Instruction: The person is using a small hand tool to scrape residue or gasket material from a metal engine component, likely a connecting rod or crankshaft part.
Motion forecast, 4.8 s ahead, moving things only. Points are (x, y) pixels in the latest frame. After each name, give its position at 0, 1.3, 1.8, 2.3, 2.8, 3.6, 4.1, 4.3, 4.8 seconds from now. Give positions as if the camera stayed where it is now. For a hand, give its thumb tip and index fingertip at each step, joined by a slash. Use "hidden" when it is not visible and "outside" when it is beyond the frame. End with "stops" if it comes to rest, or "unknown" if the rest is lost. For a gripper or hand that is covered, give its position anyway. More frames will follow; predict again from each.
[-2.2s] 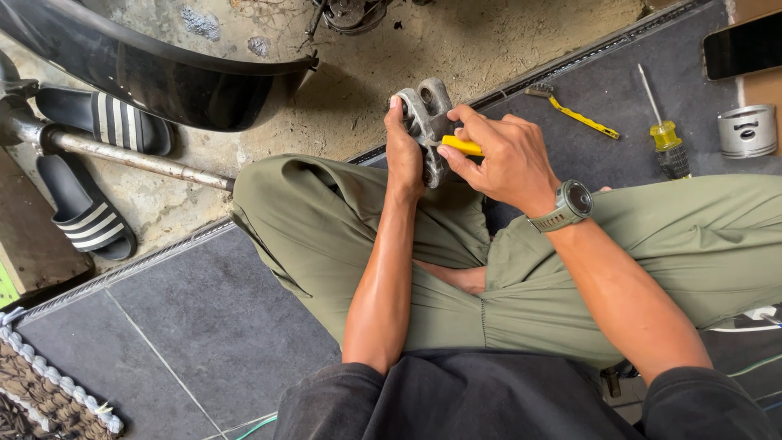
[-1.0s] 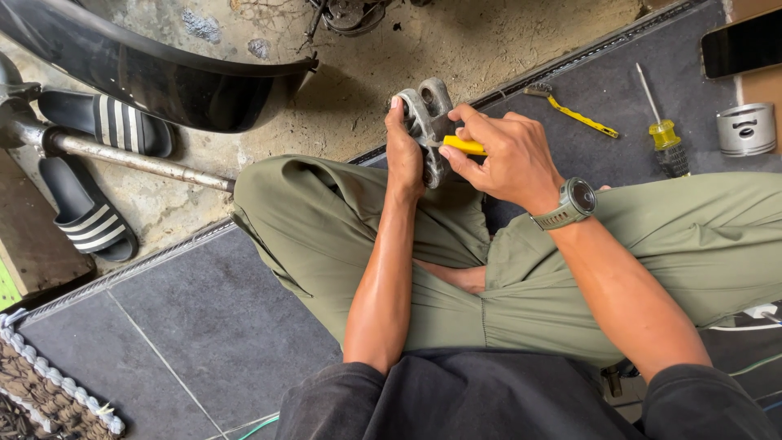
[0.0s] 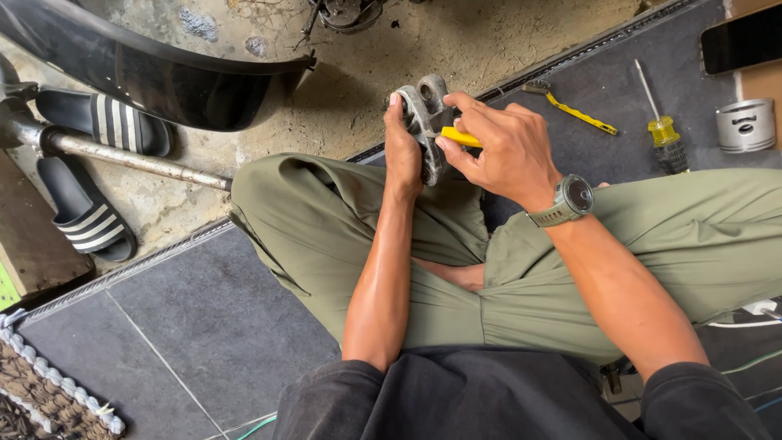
yellow and gray utility knife: (468, 139) (469, 138) (465, 142) (461, 143) (484, 127) (506, 99) (496, 116) (500, 113) (499, 108)
left hand: (405, 83)/(428, 84) (405, 85)/(428, 87) (406, 89)/(427, 89) (405, 88)/(422, 89) (409, 83)/(430, 86) (365, 91)/(420, 85) (384, 87)/(429, 84) (380, 88)/(433, 83) (374, 90)/(435, 77)
right hand: (439, 140)/(465, 134) (441, 139)/(463, 132) (442, 144)/(468, 139) (442, 144)/(470, 147) (455, 123)/(475, 114) (488, 94)/(503, 91) (477, 111)/(492, 99) (485, 114)/(498, 98) (482, 107)/(494, 94)

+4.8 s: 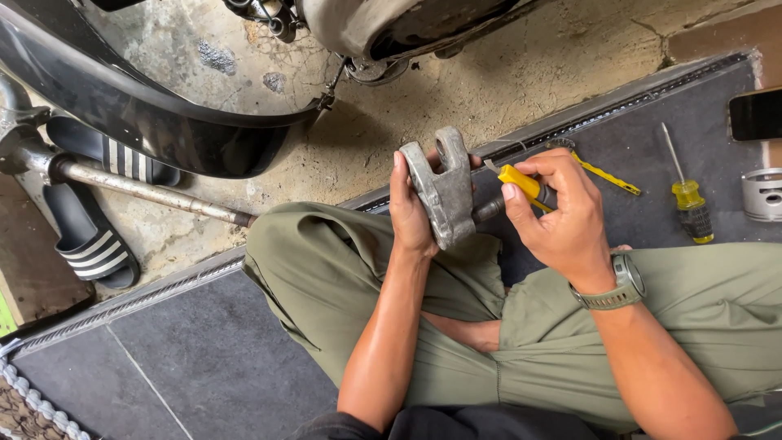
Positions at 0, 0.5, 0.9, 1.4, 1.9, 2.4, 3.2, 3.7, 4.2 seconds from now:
gray forked metal part with shaft: (450, 196) (459, 193) (463, 199) (464, 199) (471, 201) (469, 201) (479, 202) stops
yellow and gray utility knife: (528, 187) (532, 188) (530, 191) (530, 196) (525, 202) (521, 201) (542, 203) (544, 207) (548, 208)
left hand: (397, 154)/(459, 143) (417, 148)/(460, 143) (418, 153)/(482, 143) (420, 161)/(473, 150) (435, 153)/(488, 144) (438, 155)/(492, 144) (451, 160)/(507, 183) (449, 169)/(488, 174) (455, 175)/(493, 166)
right hand: (511, 185)/(523, 172) (517, 173)/(511, 165) (504, 181)/(507, 178) (504, 181)/(513, 190) (500, 187)/(507, 196) (497, 190)/(502, 196) (517, 194)/(525, 206) (527, 201)/(537, 216) (533, 198)/(539, 212)

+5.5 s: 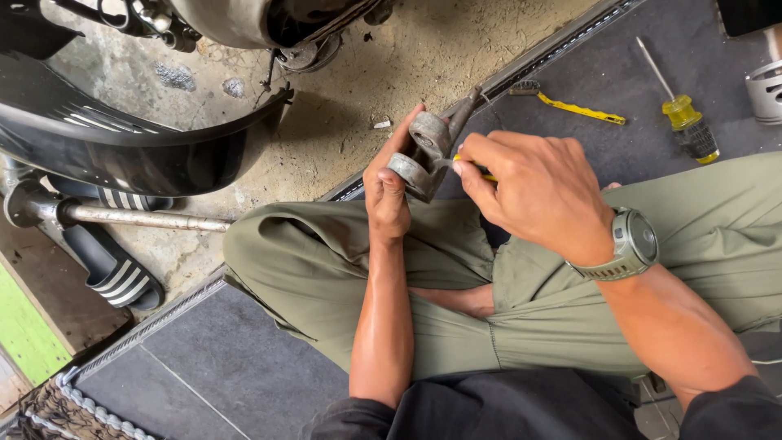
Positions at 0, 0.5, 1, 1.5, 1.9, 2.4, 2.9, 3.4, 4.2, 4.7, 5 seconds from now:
gray forked metal part with shaft: (426, 159) (401, 161) (402, 161) (400, 161) (401, 161) (398, 160) (401, 160) (401, 160) (403, 164) stops
yellow and gray utility knife: (481, 172) (438, 164) (455, 168) (437, 163) (436, 163) (447, 179) (453, 182) (449, 176) (433, 161) stops
left hand: (381, 172)/(419, 106) (344, 183)/(394, 122) (349, 182)/(395, 124) (355, 185)/(395, 124) (354, 183)/(395, 124) (340, 170)/(396, 118) (345, 170)/(401, 121) (341, 167)/(397, 119) (334, 160)/(394, 114) (334, 154)/(395, 115) (335, 153)/(395, 115)
right hand: (466, 161)/(477, 171) (439, 166)/(458, 183) (436, 167)/(453, 182) (439, 162)/(457, 181) (437, 166)/(454, 181) (433, 174)/(444, 183) (433, 178)/(446, 186) (438, 171)/(452, 181) (431, 166)/(449, 181) (422, 172)/(443, 184) (425, 169)/(445, 181)

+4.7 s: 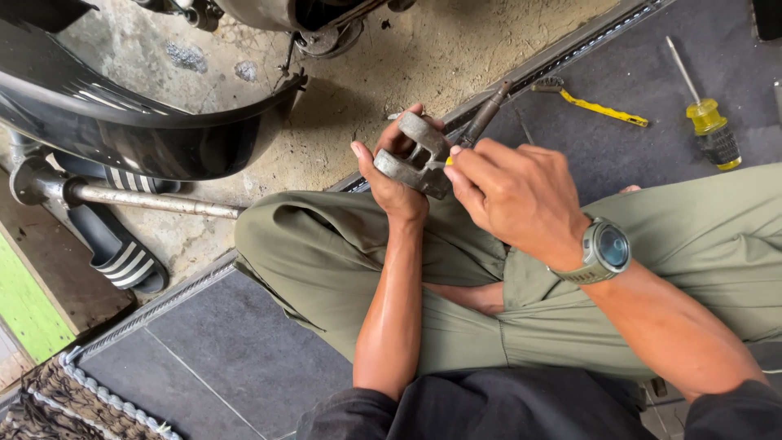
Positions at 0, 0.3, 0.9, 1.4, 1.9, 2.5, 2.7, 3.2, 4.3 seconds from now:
gray forked metal part with shaft: (423, 160) (424, 161) (426, 161) (431, 159) (438, 164) (434, 161) (432, 157) (418, 151) (439, 162)
yellow and gray utility knife: (452, 160) (454, 157) (450, 161) (452, 157) (540, 124) (534, 125) (547, 107) (530, 133) (556, 151)
left hand: (353, 144)/(418, 106) (354, 143)/(417, 106) (360, 139)/(423, 105) (364, 136)/(429, 105) (359, 129)/(433, 101) (351, 135)/(427, 101) (342, 137)/(419, 100) (332, 137)/(400, 96) (396, 121)/(440, 111)
right hand: (448, 166)/(467, 180) (451, 163)/(470, 176) (447, 168)/(464, 179) (452, 167)/(462, 174) (518, 112)/(526, 99) (508, 121)/(517, 96) (527, 105)/(535, 78) (530, 148)/(537, 120) (572, 94)/(575, 88)

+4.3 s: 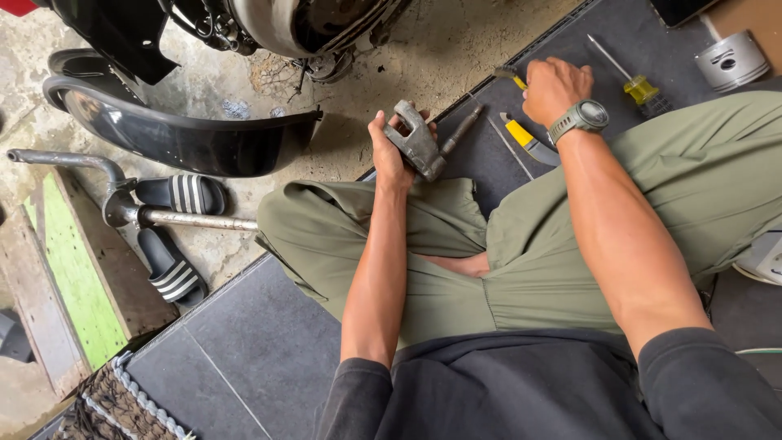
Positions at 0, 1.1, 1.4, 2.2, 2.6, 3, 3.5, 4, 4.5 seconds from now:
gray forked metal part with shaft: (419, 145) (432, 138) (437, 148) (442, 146) stops
yellow and gray utility knife: (529, 142) (537, 147) (557, 111) stops
yellow wire brush: (523, 84) (535, 123) (554, 100) (463, 109) (448, 113) (460, 100) (462, 100) (457, 105) (454, 111)
left hand: (381, 114)/(415, 105) (407, 104)/(410, 87) (421, 124)/(420, 105) (418, 111)/(420, 126) (427, 121)/(416, 130) (426, 117)/(412, 136) (427, 117)/(414, 126) stops
right hand: (531, 93)/(532, 88) (527, 161)/(563, 132) (557, 127)/(580, 114) (456, 116)/(474, 117) (442, 131)/(460, 122) (459, 111)/(484, 109) (460, 109)/(482, 112) (453, 113)/(475, 115) (449, 120)/(469, 121)

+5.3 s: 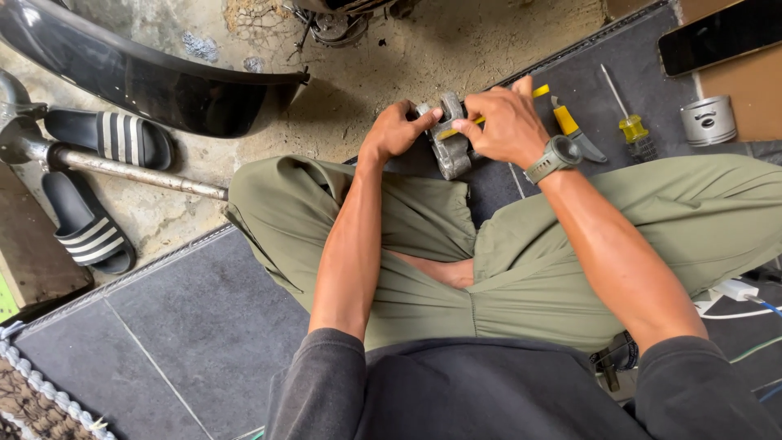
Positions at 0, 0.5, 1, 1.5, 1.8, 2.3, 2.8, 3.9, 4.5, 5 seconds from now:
right hand: (454, 123)/(480, 125) (464, 117)/(487, 119) (465, 114)/(491, 115) (456, 122)/(483, 122) (454, 126)/(480, 127) (467, 113)/(490, 116) (456, 125)/(482, 131) (468, 118)/(495, 118) (457, 127)/(479, 130) (466, 120)/(492, 121)

